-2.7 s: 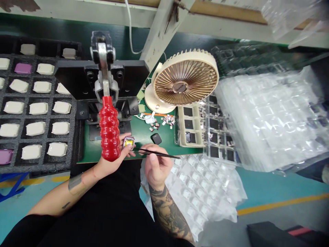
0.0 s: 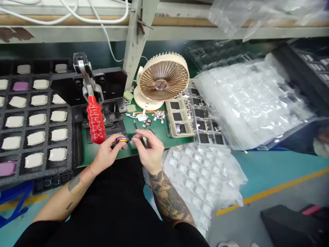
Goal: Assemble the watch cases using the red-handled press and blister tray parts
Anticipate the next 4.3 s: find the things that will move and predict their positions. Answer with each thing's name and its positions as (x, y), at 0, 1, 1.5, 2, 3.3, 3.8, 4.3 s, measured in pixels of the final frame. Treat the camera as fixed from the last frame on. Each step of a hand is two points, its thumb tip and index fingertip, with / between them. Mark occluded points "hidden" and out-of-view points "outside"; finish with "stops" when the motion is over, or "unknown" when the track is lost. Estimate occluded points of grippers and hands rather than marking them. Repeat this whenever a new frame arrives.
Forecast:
purple watch case: (122, 140) (122, 142) (120, 141) (120, 144) hidden (127, 142) (114, 142)
purple watch back cover: hidden hidden hidden hidden hidden (193, 158) (114, 141)
right hand: (135, 138)/(134, 133) (130, 151)/(129, 139) (172, 158)/(170, 157) (207, 134)/(206, 130) unknown

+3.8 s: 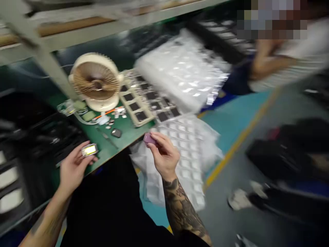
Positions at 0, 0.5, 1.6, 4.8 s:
red press handle: (47, 144) (47, 144) (28, 124) (63, 11)
purple watch case: (89, 150) (72, 158) (74, 171) (68, 142)
purple watch back cover: (150, 139) (71, 156) (74, 171) (68, 142)
left hand: (92, 156)/(88, 144) (73, 163)/(73, 147) (79, 174)/(76, 167) outside
right hand: (149, 144)/(150, 136) (79, 161)/(67, 156) outside (76, 144)/(68, 140)

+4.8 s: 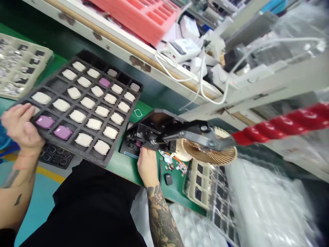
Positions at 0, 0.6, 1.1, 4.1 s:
purple watch case: (139, 144) (107, 146) (64, 88) hidden
purple watch back cover: (139, 144) (107, 146) (64, 88) hidden
black foam tray of watch cases: (82, 110) (82, 110) (95, 112) hidden
left hand: (33, 125)/(36, 108) (107, 156)/(113, 138) (61, 84)/(63, 81) (151, 91)/(147, 86)
right hand: (143, 152)/(140, 143) (113, 156)/(110, 146) (108, 163)/(109, 154) (132, 164)/(135, 164)

